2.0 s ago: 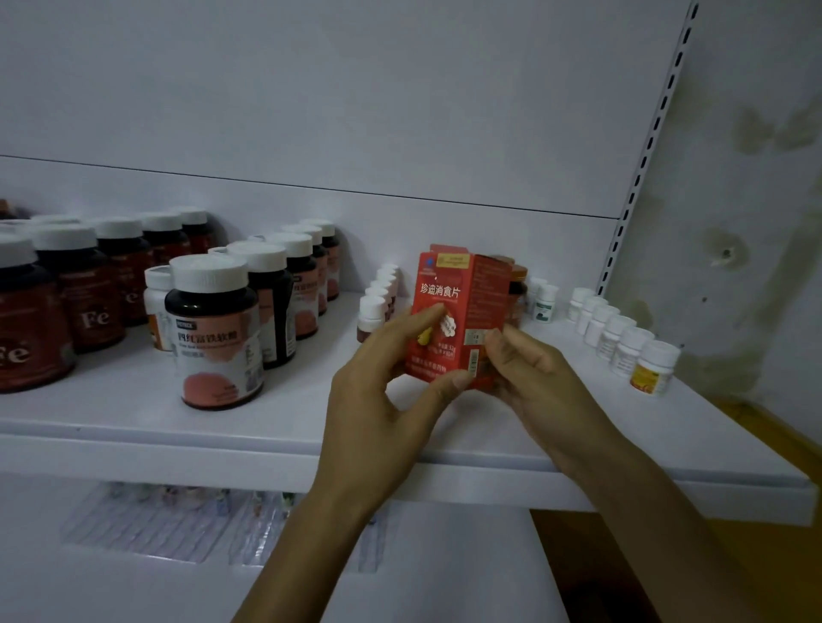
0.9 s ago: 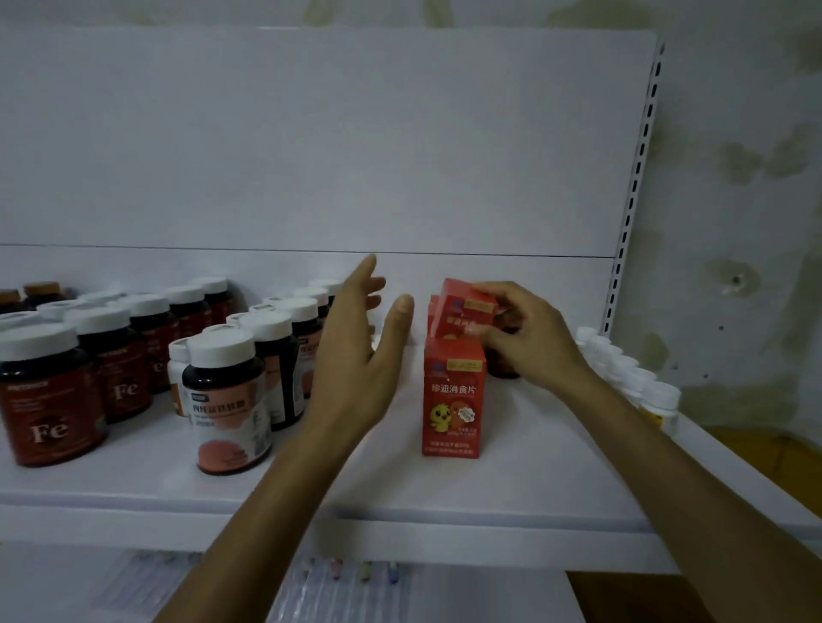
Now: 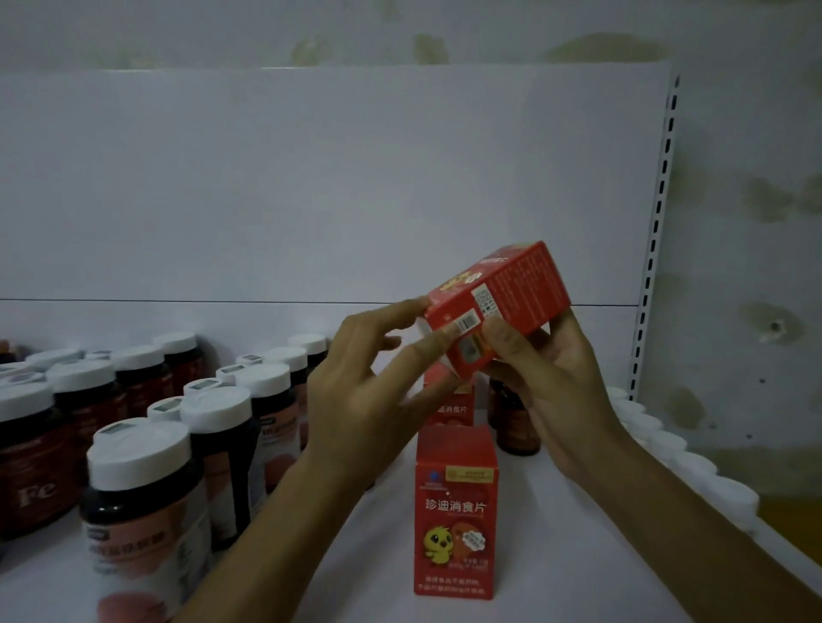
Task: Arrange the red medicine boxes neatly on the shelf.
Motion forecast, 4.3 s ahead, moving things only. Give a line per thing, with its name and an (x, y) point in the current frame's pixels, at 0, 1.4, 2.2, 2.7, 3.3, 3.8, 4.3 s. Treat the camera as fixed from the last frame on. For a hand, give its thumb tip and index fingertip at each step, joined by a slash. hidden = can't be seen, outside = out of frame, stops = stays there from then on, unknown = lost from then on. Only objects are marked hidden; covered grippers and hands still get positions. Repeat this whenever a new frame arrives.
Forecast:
red medicine box: (496, 306) (459, 369) (451, 410) stops
red medicine box: (451, 405) (451, 405) (451, 405) (451, 405) (450, 380) (464, 326) (462, 313)
left hand: (465, 366)/(435, 317) (435, 357)/(421, 305) (426, 385)/(433, 420) (391, 393)/(406, 369) (403, 374)/(427, 355) (429, 356)/(457, 307) (454, 360)/(406, 298)
right hand: (486, 323)/(499, 282) (465, 373)/(454, 348) (456, 397)/(453, 438) (486, 409)/(460, 366) (480, 381)/(468, 349) (451, 353)/(500, 293) (483, 358)/(495, 275)

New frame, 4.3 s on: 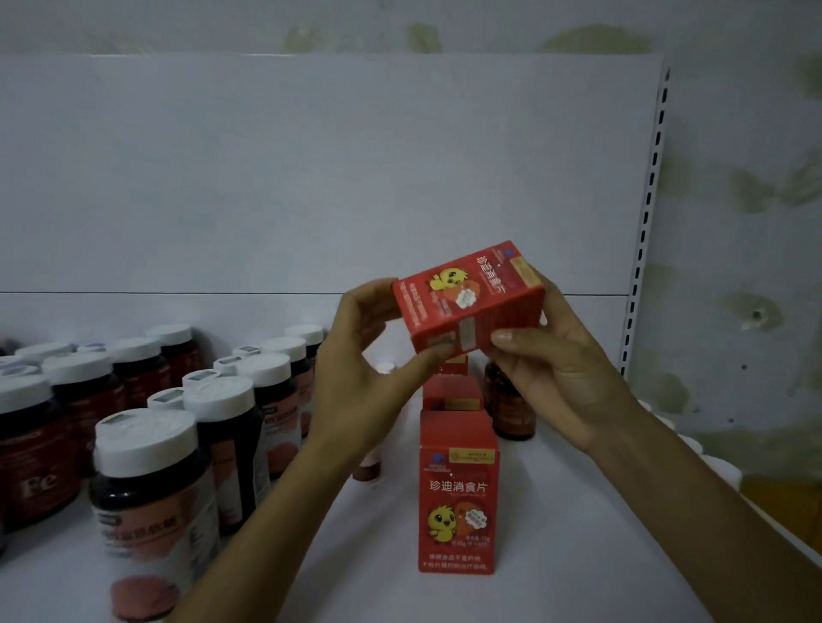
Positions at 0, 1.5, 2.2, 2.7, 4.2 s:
red medicine box: (469, 298) (480, 300) (449, 348) (441, 366) (446, 363)
red medicine box: (452, 365) (452, 365) (452, 365) (452, 365) (433, 232)
left hand: (455, 346)/(406, 287) (450, 370)/(400, 287) (431, 371)/(407, 339) (423, 375)/(435, 371) (403, 254)/(414, 260)
right hand: (483, 344)/(492, 264) (516, 291)/(496, 253) (452, 359)/(439, 320) (453, 364)/(440, 365) (446, 180)/(451, 206)

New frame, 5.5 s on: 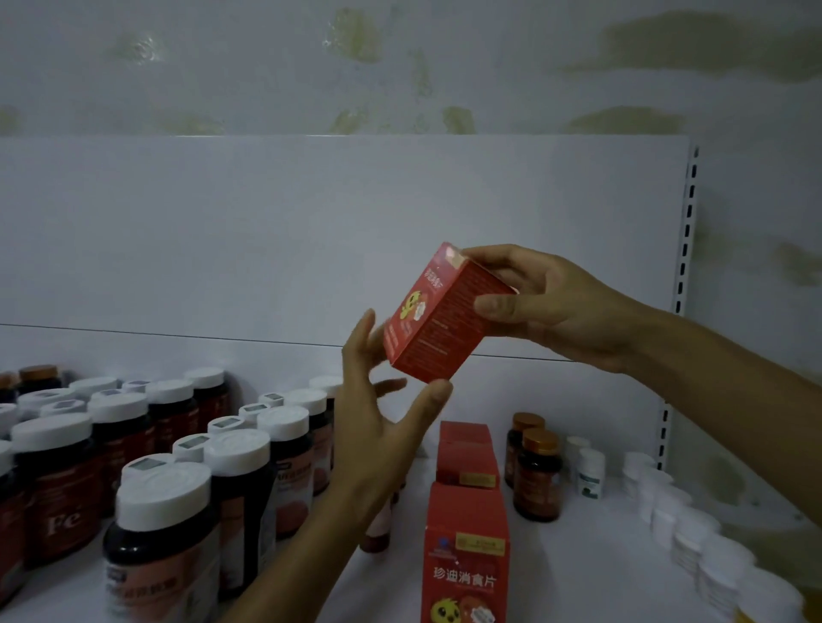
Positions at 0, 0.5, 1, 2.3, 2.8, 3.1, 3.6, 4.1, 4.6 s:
red medicine box: (443, 312) (447, 327) (459, 405) stops
left hand: (452, 378)/(382, 305) (423, 383)/(393, 333) (414, 402)/(427, 383) (405, 383)/(422, 406) (415, 391)/(434, 404) (415, 387)/(427, 396) (426, 395)/(455, 416) (415, 372)/(423, 377) (426, 364)/(430, 365)
right hand: (480, 309)/(457, 262) (452, 319)/(469, 259) (455, 415)/(450, 383) (425, 389)/(469, 400) (431, 406)/(463, 401) (446, 366)/(487, 376) (462, 415)/(465, 419) (446, 411)/(473, 414) (452, 452)/(464, 440)

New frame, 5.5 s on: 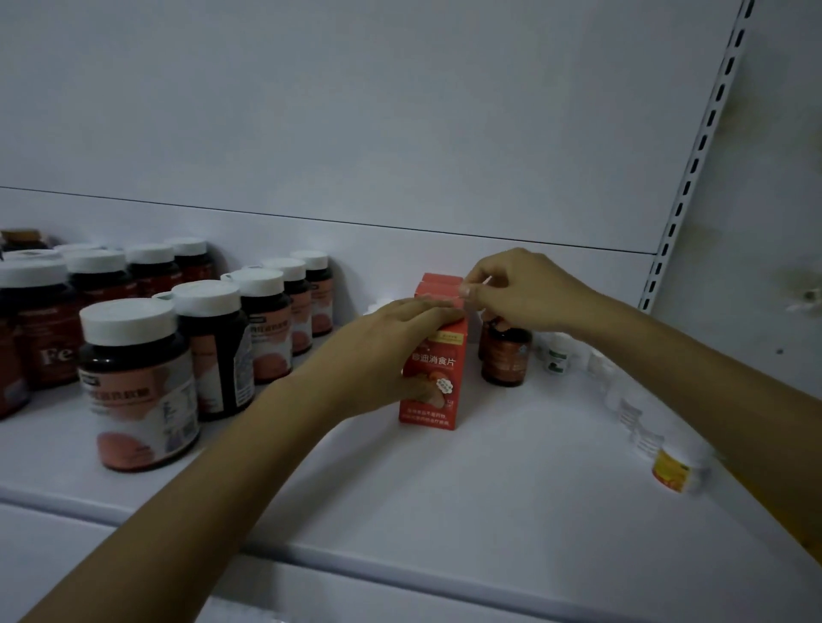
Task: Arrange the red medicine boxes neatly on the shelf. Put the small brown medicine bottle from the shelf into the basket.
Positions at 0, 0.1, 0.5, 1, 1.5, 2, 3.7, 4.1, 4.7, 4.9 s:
red medicine box: (434, 372) (433, 371) (413, 370) stops
small brown bottle with white cap: (338, 370) (338, 370) (338, 370) (306, 365) (322, 420) (312, 422) hidden hidden hidden hidden
left hand: (440, 388)/(469, 299) (441, 387)/(467, 293) (381, 467)/(388, 383) (332, 433)/(340, 436) (285, 426)/(323, 420) (273, 450)/(302, 413) unknown
right hand: (456, 288)/(458, 297) (451, 294)/(453, 309) (366, 258)/(370, 266) (302, 328)/(319, 320) (362, 390)/(358, 402) (327, 421)/(341, 420) unknown

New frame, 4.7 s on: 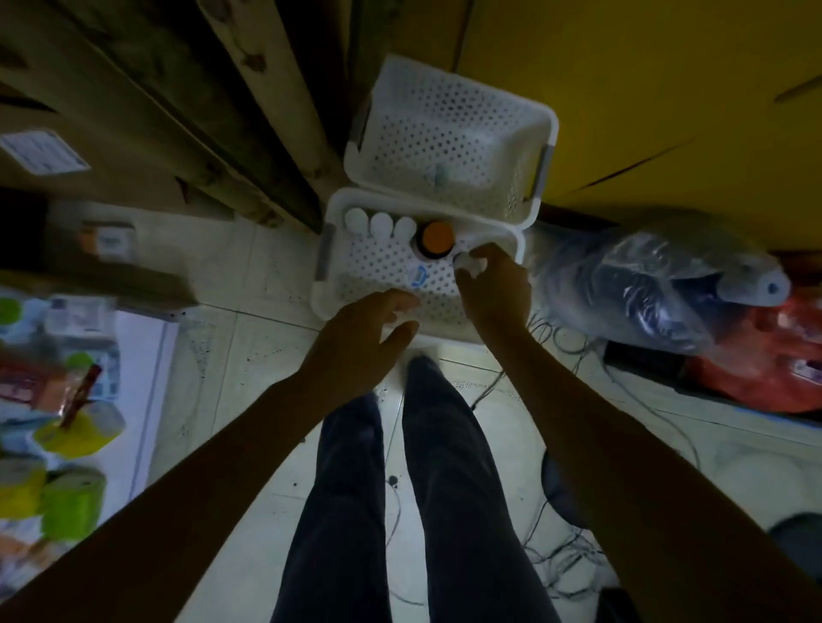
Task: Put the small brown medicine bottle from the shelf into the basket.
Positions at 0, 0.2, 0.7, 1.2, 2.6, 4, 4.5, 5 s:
small brown bottle with white cap: (467, 265) (467, 256) (471, 244) hidden hidden hidden hidden hidden
left hand: (414, 320)/(418, 298) (435, 306)/(436, 287) (432, 314)/(421, 273) outside unknown
right hand: (462, 262)/(471, 251) (457, 250)/(466, 242) (469, 281)/(484, 248) outside unknown

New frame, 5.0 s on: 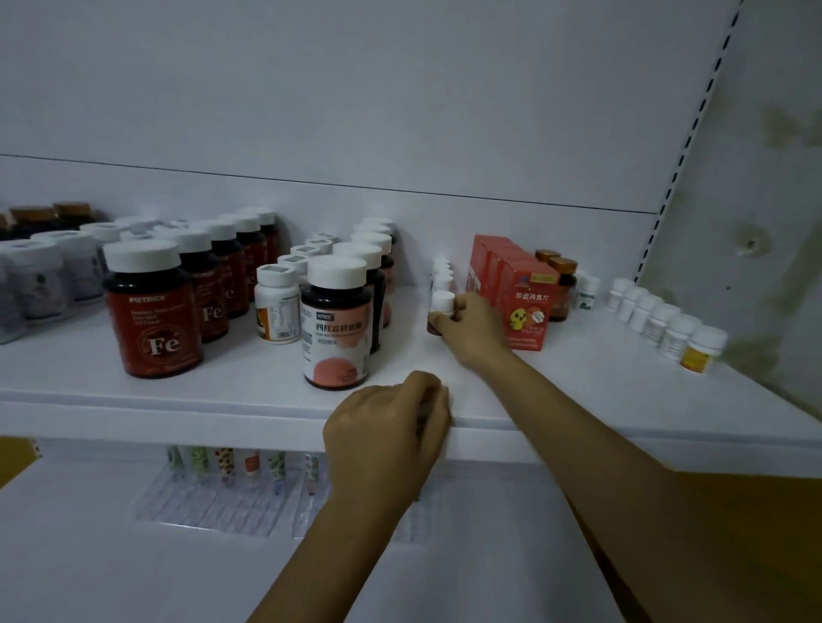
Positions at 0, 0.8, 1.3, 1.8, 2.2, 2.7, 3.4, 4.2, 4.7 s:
small brown bottle with white cap: (443, 283) (438, 268) (435, 257) (489, 361) (487, 357) (502, 266) (439, 285) stops
small brown bottle with white cap: (443, 272) (443, 272) (443, 272) (443, 272) (443, 272) (443, 272) (447, 256) (453, 232) (513, 345)
left hand: (441, 393)/(432, 402) (462, 354)/(442, 375) (466, 357)/(441, 380) (483, 373)/(485, 346) (483, 373)/(481, 339) (485, 374)/(459, 306) (478, 347)/(460, 298) (476, 335)/(467, 294) (506, 371)/(510, 338)
right hand: (430, 313)/(442, 307) (441, 244)/(445, 236) (438, 242)/(456, 242) (500, 339)/(500, 330) (497, 370)/(492, 338) (507, 267)/(514, 246) (429, 270)/(450, 270) (458, 213)/(468, 206) (536, 320)/(521, 326)

